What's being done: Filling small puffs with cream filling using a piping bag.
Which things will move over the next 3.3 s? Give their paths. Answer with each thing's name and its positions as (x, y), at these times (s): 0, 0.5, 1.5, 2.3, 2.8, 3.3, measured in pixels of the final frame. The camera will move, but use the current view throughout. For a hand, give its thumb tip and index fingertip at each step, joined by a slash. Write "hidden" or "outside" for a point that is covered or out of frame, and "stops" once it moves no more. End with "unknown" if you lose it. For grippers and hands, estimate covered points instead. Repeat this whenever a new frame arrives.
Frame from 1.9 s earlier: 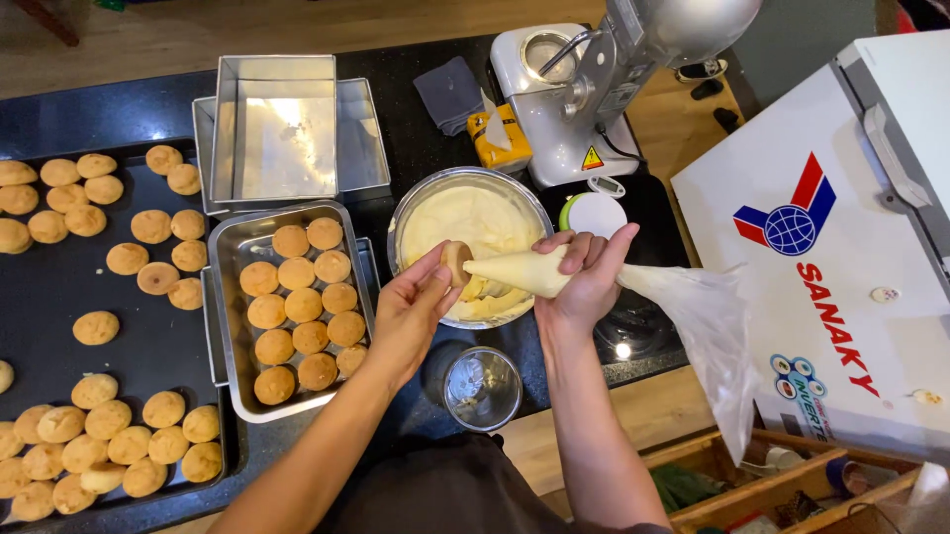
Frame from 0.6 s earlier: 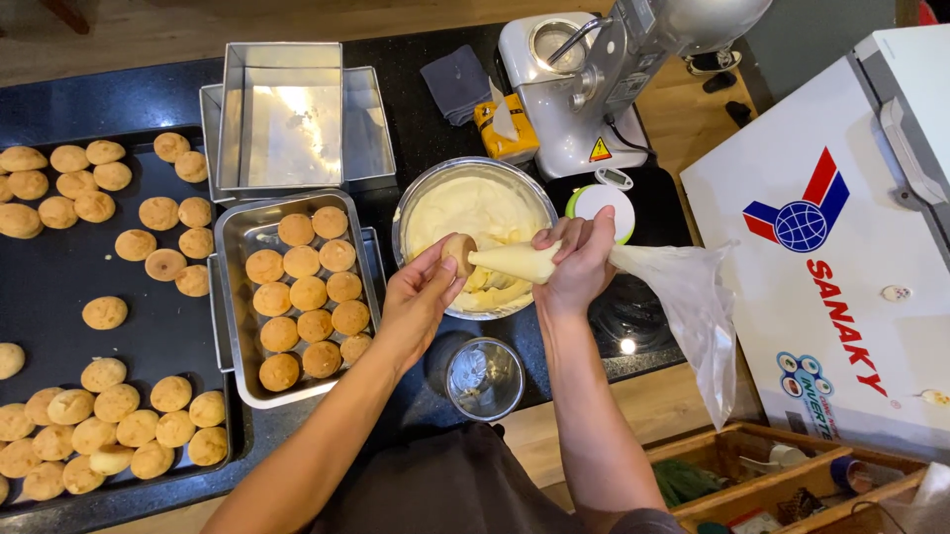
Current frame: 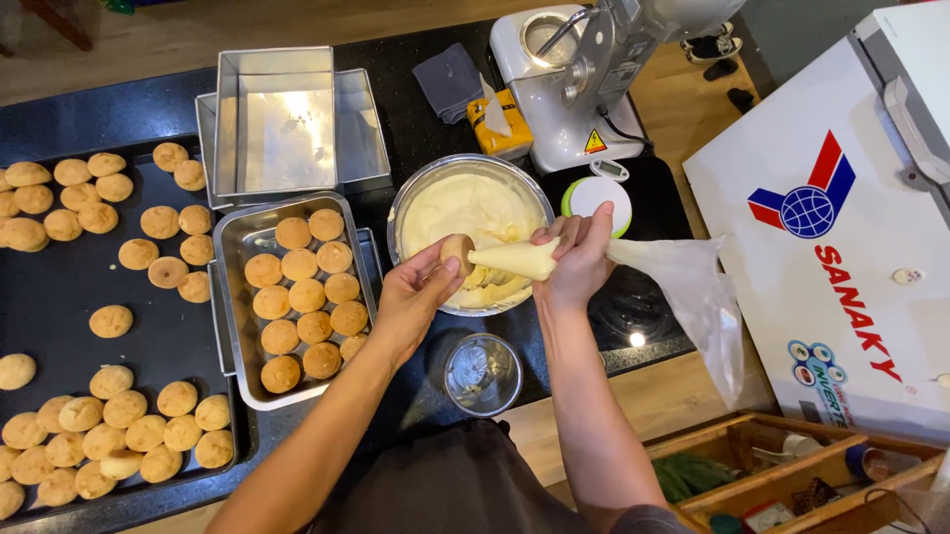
piping bag of cream: (612, 252) (618, 253) (655, 289) (623, 270) (633, 284) (638, 286)
small golden puff: (457, 255) (460, 258) (446, 301) (455, 278) (454, 298) (388, 283)
left hand: (453, 263)/(460, 241) (462, 271)/(463, 244) (443, 322)/(458, 286) (455, 291)/(456, 256) (448, 319)/(465, 287) (388, 311)/(391, 272)
right hand: (611, 203)/(582, 251) (614, 209)/(587, 253) (653, 246)/(630, 274) (620, 222)/(586, 262) (635, 241)/(602, 275) (642, 245)/(611, 276)

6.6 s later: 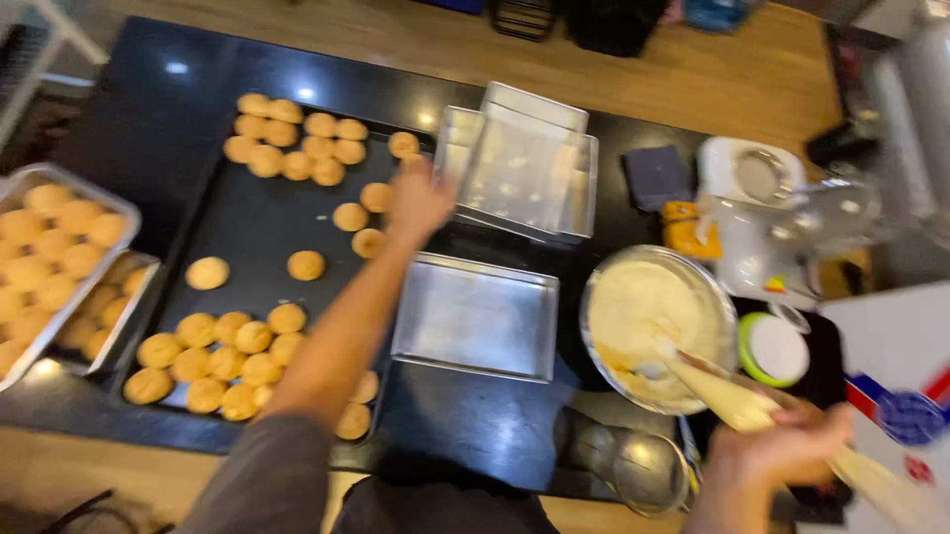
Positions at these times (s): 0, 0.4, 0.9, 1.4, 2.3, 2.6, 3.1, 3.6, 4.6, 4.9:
piping bag of cream: (824, 449) hidden hidden hidden (777, 337) (780, 334) (764, 323) (758, 319) stops
rectangular aluminium pan: (520, 157) (508, 190) (493, 269) stops
small golden puff: (287, 317) (287, 317) (287, 317) (291, 270) (604, 285) (604, 288) stops
left hand: (453, 172)/(432, 175) (454, 215)/(446, 223) (427, 293)/(417, 299) (297, 271)/(291, 266) (587, 280)/(598, 266) (595, 295)/(595, 273) (599, 296)/(600, 273) (602, 297)/(602, 275) (599, 300)/(598, 280) (600, 307)/(597, 283)

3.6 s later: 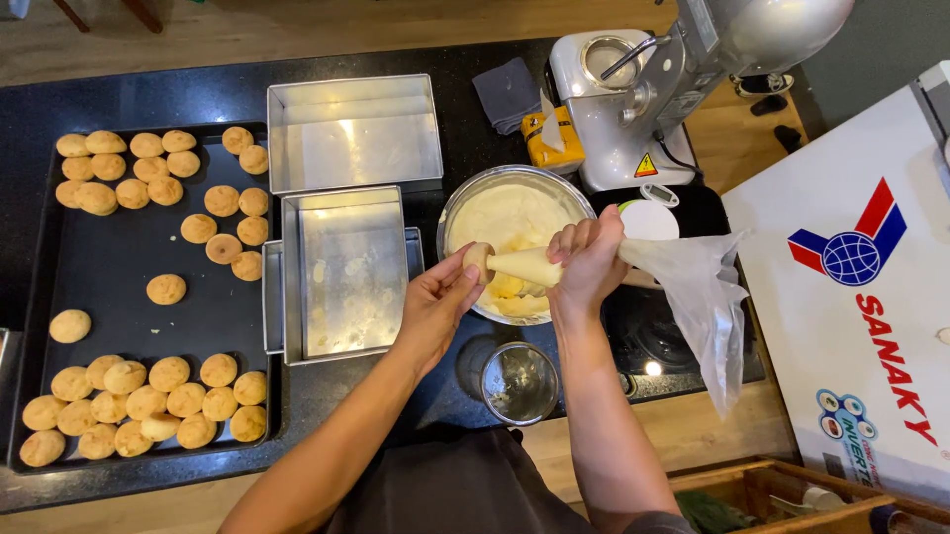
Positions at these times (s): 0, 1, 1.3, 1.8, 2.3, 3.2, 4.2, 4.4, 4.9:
piping bag of cream: (625, 252) (622, 256) (629, 257) (655, 274) (681, 291) (681, 292) (677, 291) (680, 290) (658, 277)
small golden puff: (478, 263) (475, 268) (479, 265) (503, 269) (527, 283) (470, 282) (477, 305) (399, 296) (393, 331)
left hand: (472, 271)/(477, 246) (473, 274)/(477, 251) (480, 280)/(481, 254) (487, 277)/(487, 257) (495, 298)/(499, 263) (448, 288)/(446, 269) (464, 322)/(464, 290) (401, 310)/(385, 281) (379, 334)/(376, 317)
right hand: (613, 204)/(596, 247) (609, 213)/(594, 252) (622, 214)/(600, 259) (654, 230)/(625, 270) (679, 247)/(654, 283) (676, 250)/(654, 288) (673, 248)/(648, 285) (674, 250)/(648, 285) (650, 234)/(627, 277)

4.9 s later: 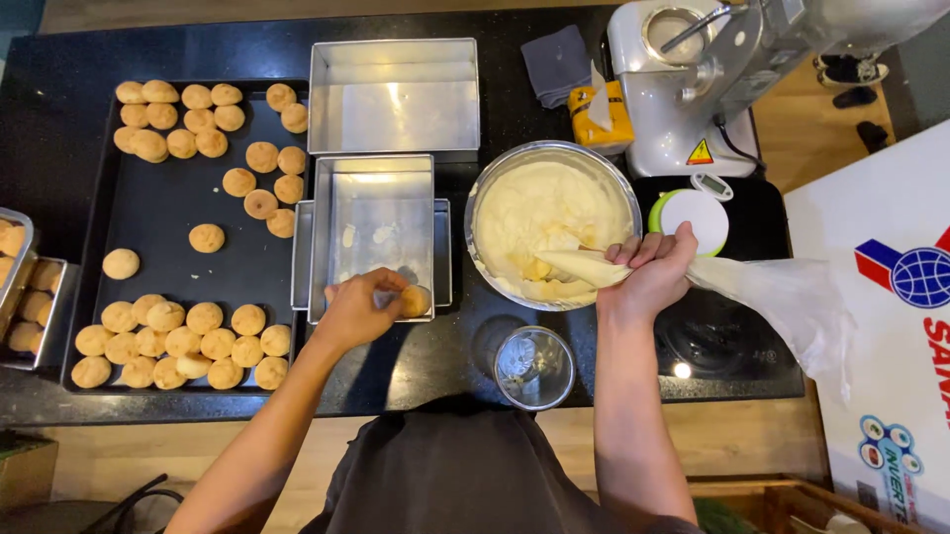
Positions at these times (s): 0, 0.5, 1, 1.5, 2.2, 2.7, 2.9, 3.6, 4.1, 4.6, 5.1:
piping bag of cream: (696, 271) (543, 185) (609, 172) (639, 209) (702, 299) (692, 336) (704, 301) (687, 263) (671, 247) stops
small golden puff: (276, 340) (276, 340) (276, 340) (276, 340) (279, 334) (265, 286) (388, 245) (504, 237) (506, 243) (510, 244) (514, 244)
left hand: (401, 303)/(400, 286) (574, 168)/(569, 156) (614, 143)/(657, 139) (486, 187)/(454, 126) (286, 331)/(273, 331) (271, 291)/(246, 282) (380, 254)/(374, 232) (500, 253)/(504, 214) (507, 258)/(509, 221) stops
right hand: (692, 224)/(661, 268) (544, 222)/(551, 223) (603, 187)/(605, 181) (635, 215)/(625, 227) (707, 265)/(656, 279) (707, 303)/(641, 309) (719, 265)/(655, 288) (690, 213)/(629, 254) (653, 197)/(617, 248) stops

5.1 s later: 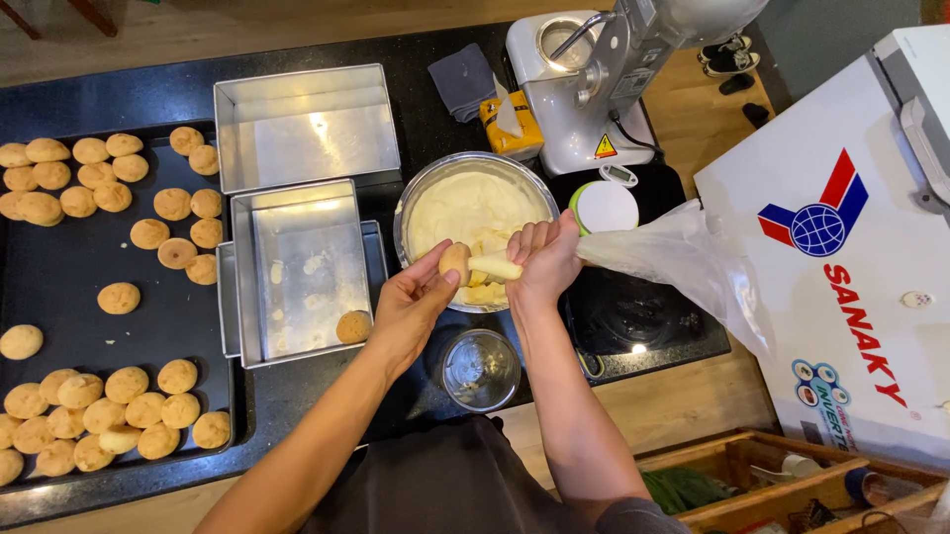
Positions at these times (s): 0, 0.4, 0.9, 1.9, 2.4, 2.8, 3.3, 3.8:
piping bag of cream: (597, 248) (602, 250) (640, 270) (618, 266) (599, 248) (592, 246) (561, 256) (571, 271)
small golden puff: (454, 264) (457, 266) (458, 278) (323, 339) stops
small golden puff: (180, 409) (180, 409) (180, 409) (180, 409) (180, 409) (194, 398) (191, 381) (389, 295)
left hand: (455, 277)/(453, 243) (461, 281)/(457, 249) (465, 297)/(460, 258) (307, 328)/(297, 305) (173, 374)/(156, 368) (205, 400)/(187, 390) (208, 382)/(186, 378) (378, 301)/(387, 269)
right hand: (570, 209)/(554, 253) (575, 212)/(559, 256) (622, 230)/(599, 267) (606, 231)/(586, 259) (587, 213)/(569, 252) (586, 205)/(543, 229) (561, 211)/(513, 250) (579, 221)/(522, 262)

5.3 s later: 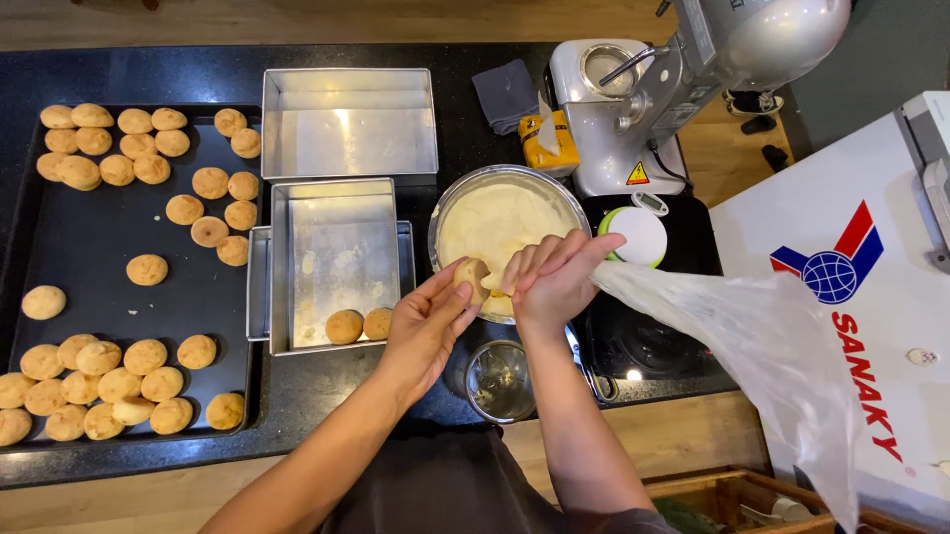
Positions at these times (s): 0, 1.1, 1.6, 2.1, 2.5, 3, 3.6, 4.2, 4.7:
piping bag of cream: (631, 285) (628, 293) (638, 295) (676, 304) (702, 325) (700, 315) (681, 340) (568, 386) (561, 359)
small golden puff: (471, 280) (482, 287) (487, 284) (485, 277) (430, 269) (323, 316) (333, 321) stops
left hand: (462, 288)/(468, 263) (475, 296)/(484, 277) (489, 303)/(482, 268) (481, 292)/(478, 264) (422, 290)/(418, 249) (298, 328)/(338, 293) (336, 360)/(354, 301) (481, 388)/(481, 339) (519, 365)/(522, 331)
right hand: (622, 239)/(559, 268) (593, 247)/(548, 278) (613, 244)/(565, 271) (669, 257)/(615, 274) (702, 284)/(648, 299) (699, 278)/(647, 302) (629, 310)/(594, 329) (538, 398)/(540, 336) (579, 392)/(598, 332)

